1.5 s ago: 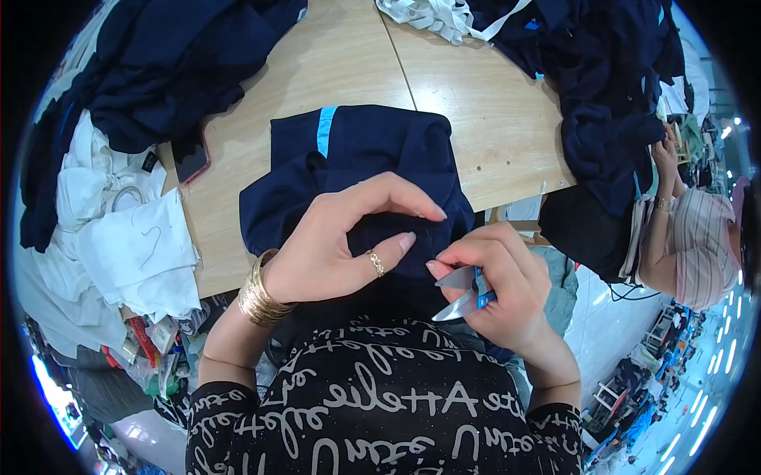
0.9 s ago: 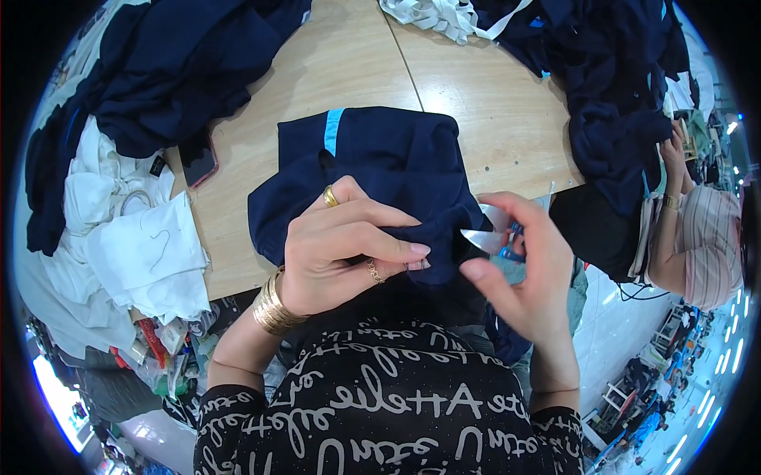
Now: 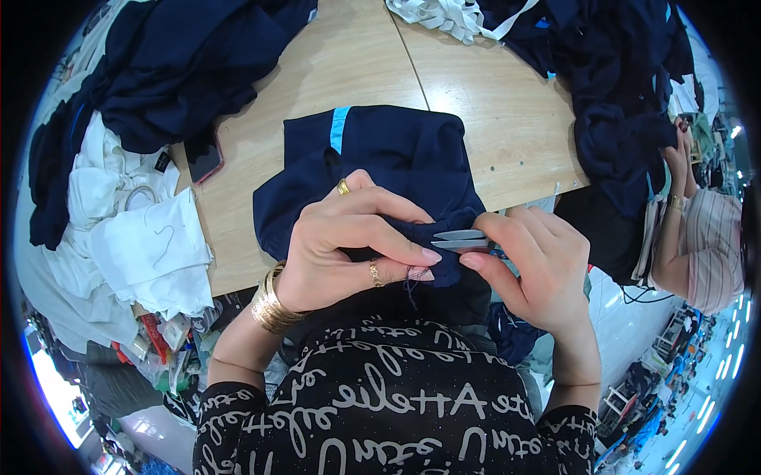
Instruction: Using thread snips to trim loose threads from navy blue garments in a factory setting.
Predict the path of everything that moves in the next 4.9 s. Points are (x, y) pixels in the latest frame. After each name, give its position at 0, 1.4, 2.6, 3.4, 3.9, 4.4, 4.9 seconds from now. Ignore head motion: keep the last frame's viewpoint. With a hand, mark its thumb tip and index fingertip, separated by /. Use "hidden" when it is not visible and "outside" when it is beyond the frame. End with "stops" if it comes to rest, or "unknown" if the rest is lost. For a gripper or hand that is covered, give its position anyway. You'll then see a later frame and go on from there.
blue-handled thread snips: (482, 241) (474, 240) (528, 254) (530, 293) (517, 256) (466, 279) (529, 240)
navy garment with light blue stripe: (371, 190) (367, 190) (369, 192) (369, 193) (366, 198) (363, 181) (360, 173)
left hand: (412, 273)/(425, 256) (422, 273)/(432, 259) (412, 243)/(408, 178) (411, 231)/(409, 189) (418, 242)/(411, 199) (420, 234)/(412, 195) (420, 211)/(411, 180)
right hand: (469, 259)/(487, 230) (469, 250)/(482, 227) (483, 252)/(483, 247) (477, 281)/(475, 263) (477, 229)/(476, 223) (486, 259)/(459, 235) (496, 212)/(501, 199)

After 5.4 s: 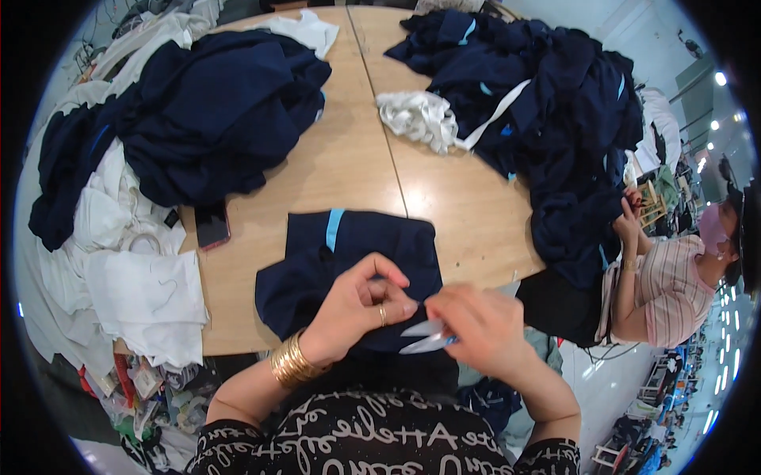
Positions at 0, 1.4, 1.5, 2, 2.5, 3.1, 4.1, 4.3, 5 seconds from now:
blue-handled thread snips: (440, 335) (459, 307) (460, 307) (460, 307) (457, 307) (458, 306) (473, 299) (450, 329) (450, 365)
left hand: (409, 307)/(402, 283) (400, 303)/(390, 280) (399, 303)/(389, 280) (398, 303)/(388, 280) (398, 304)/(388, 281) (401, 303)/(388, 282) (400, 297)/(386, 278) (399, 300)/(386, 284) (397, 299)/(381, 283)
right hand: (450, 324)/(436, 306) (443, 322)/(456, 291) (444, 321)/(456, 291) (443, 320)/(456, 291) (442, 320)/(454, 291) (443, 320)/(456, 291) (437, 310)/(442, 277) (423, 316)/(423, 300) (429, 378)/(431, 342)

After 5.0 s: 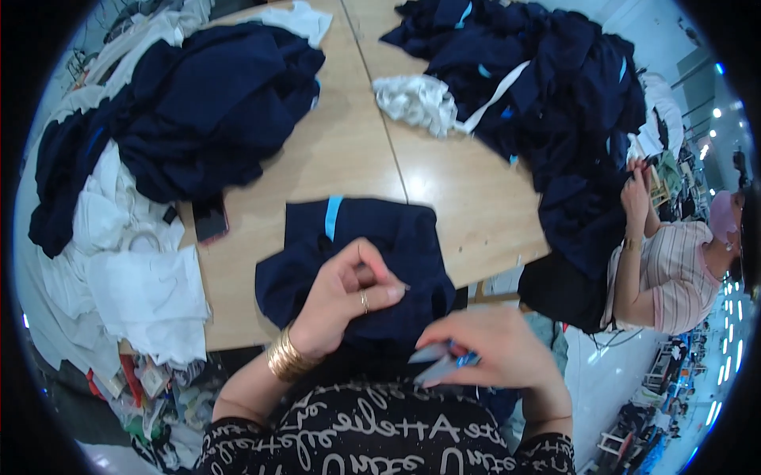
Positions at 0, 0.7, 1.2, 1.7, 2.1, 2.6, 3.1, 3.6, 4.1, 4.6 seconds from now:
blue-handled thread snips: (453, 357) (455, 306) (475, 290) (463, 294) (470, 280) (442, 286) (447, 283) (448, 294) (427, 337) (461, 284)
left hand: (397, 290)/(380, 274) (397, 301)/(378, 281) (395, 298)/(377, 279) (404, 296)/(399, 280) (403, 290)/(402, 280) (401, 276)/(402, 274) (399, 275)/(400, 275) (350, 273)/(357, 255) (391, 288)/(383, 299) (392, 281)/(392, 279)
right hand: (432, 371)/(433, 333) (439, 320)/(456, 296) (442, 313)/(460, 282) (424, 299)/(430, 291) (429, 286)/(437, 274) (430, 297)/(449, 284) (429, 299)/(445, 276) (419, 312)/(422, 302) (413, 319)/(419, 302) (428, 288)/(434, 286)

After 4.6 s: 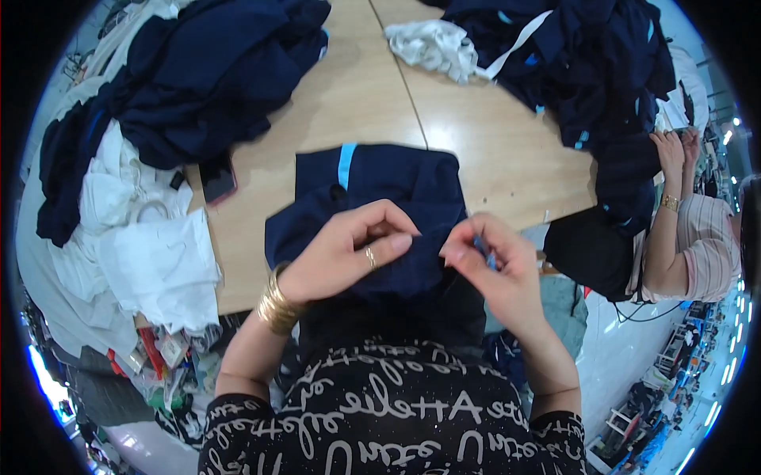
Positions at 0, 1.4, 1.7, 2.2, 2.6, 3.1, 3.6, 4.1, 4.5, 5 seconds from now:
blue-handled thread snips: (483, 249) (441, 248) (433, 250) (412, 232) (434, 249) (454, 258) (534, 256) (497, 290) (526, 250) (483, 260)
navy garment with light blue stripe: (371, 217) (358, 226) (358, 226) (395, 214) (388, 224) (400, 229) (387, 229) (374, 233) stops
left hand: (407, 244)/(407, 242) (395, 233)/(400, 236) (396, 233)/(400, 235) (370, 211)/(374, 223) (319, 279)/(311, 269) (402, 287)/(398, 266) (402, 265)/(412, 226) (406, 278)/(424, 255) (416, 269)/(421, 256) (421, 257)/(423, 264)
right hand: (446, 253)/(454, 250) (428, 264)/(443, 243) (418, 264)/(433, 244) (405, 252)/(412, 220) (409, 267)/(418, 256) (434, 267)/(440, 246) (497, 235)/(512, 231) (457, 274)/(458, 255) (488, 245)/(490, 240) (462, 277)/(478, 240)

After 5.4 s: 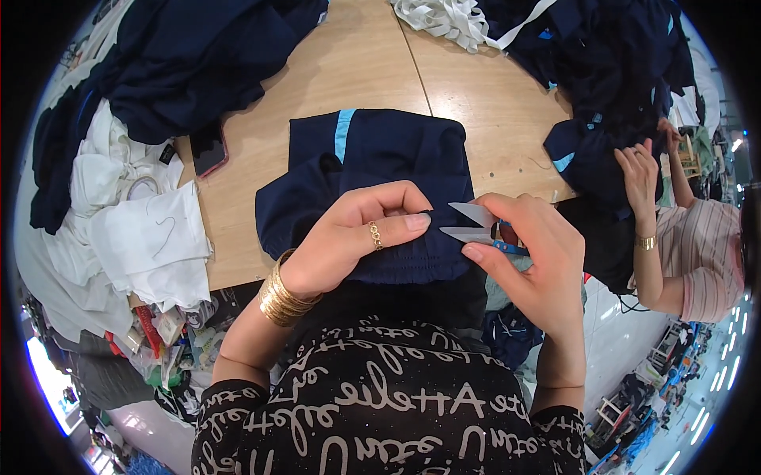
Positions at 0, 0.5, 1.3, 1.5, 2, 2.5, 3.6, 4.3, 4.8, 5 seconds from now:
blue-handled thread snips: (492, 229) (495, 231) (502, 252) (481, 246) (508, 236) (528, 224) (494, 242) (529, 207) (525, 208) (520, 253)
left hand: (423, 219)/(429, 228) (425, 222)/(428, 227) (425, 231)/(426, 234) (434, 238)/(432, 241) (432, 237)/(427, 241) (427, 237)/(426, 238) (426, 237)/(432, 233) (422, 254)/(431, 241) (425, 264)/(427, 246) (424, 253)/(433, 238)
right hand: (470, 249)/(488, 208) (473, 247)/(492, 209) (472, 250)/(475, 225) (470, 253)/(472, 226) (466, 247)/(474, 223) (484, 233)/(494, 206) (473, 255)/(491, 226) (497, 203)/(502, 180) (493, 198)/(502, 192) (476, 239)/(478, 221)

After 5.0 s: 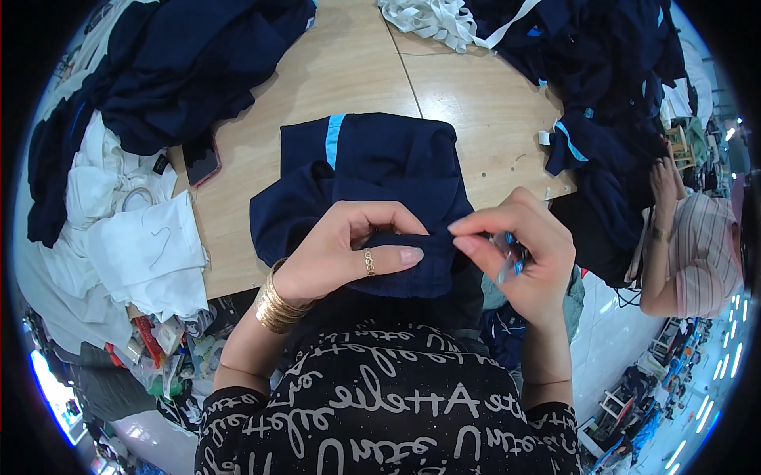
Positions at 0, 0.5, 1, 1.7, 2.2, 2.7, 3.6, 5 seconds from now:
blue-handled thread snips: (511, 253) (499, 221) (485, 254) (483, 250) (498, 279) (484, 253) (487, 248) (479, 224)
navy garment with light blue stripe: (365, 199) (364, 200) (362, 200) (364, 200) (364, 198) (363, 198) (365, 198) (354, 186)
right hand: (467, 241)/(468, 223) (465, 234)/(468, 220) (462, 271)/(479, 231) (459, 273)/(477, 236) (446, 271)/(461, 230) (462, 267)/(484, 235) (466, 260)/(486, 230) (448, 225)/(451, 204)

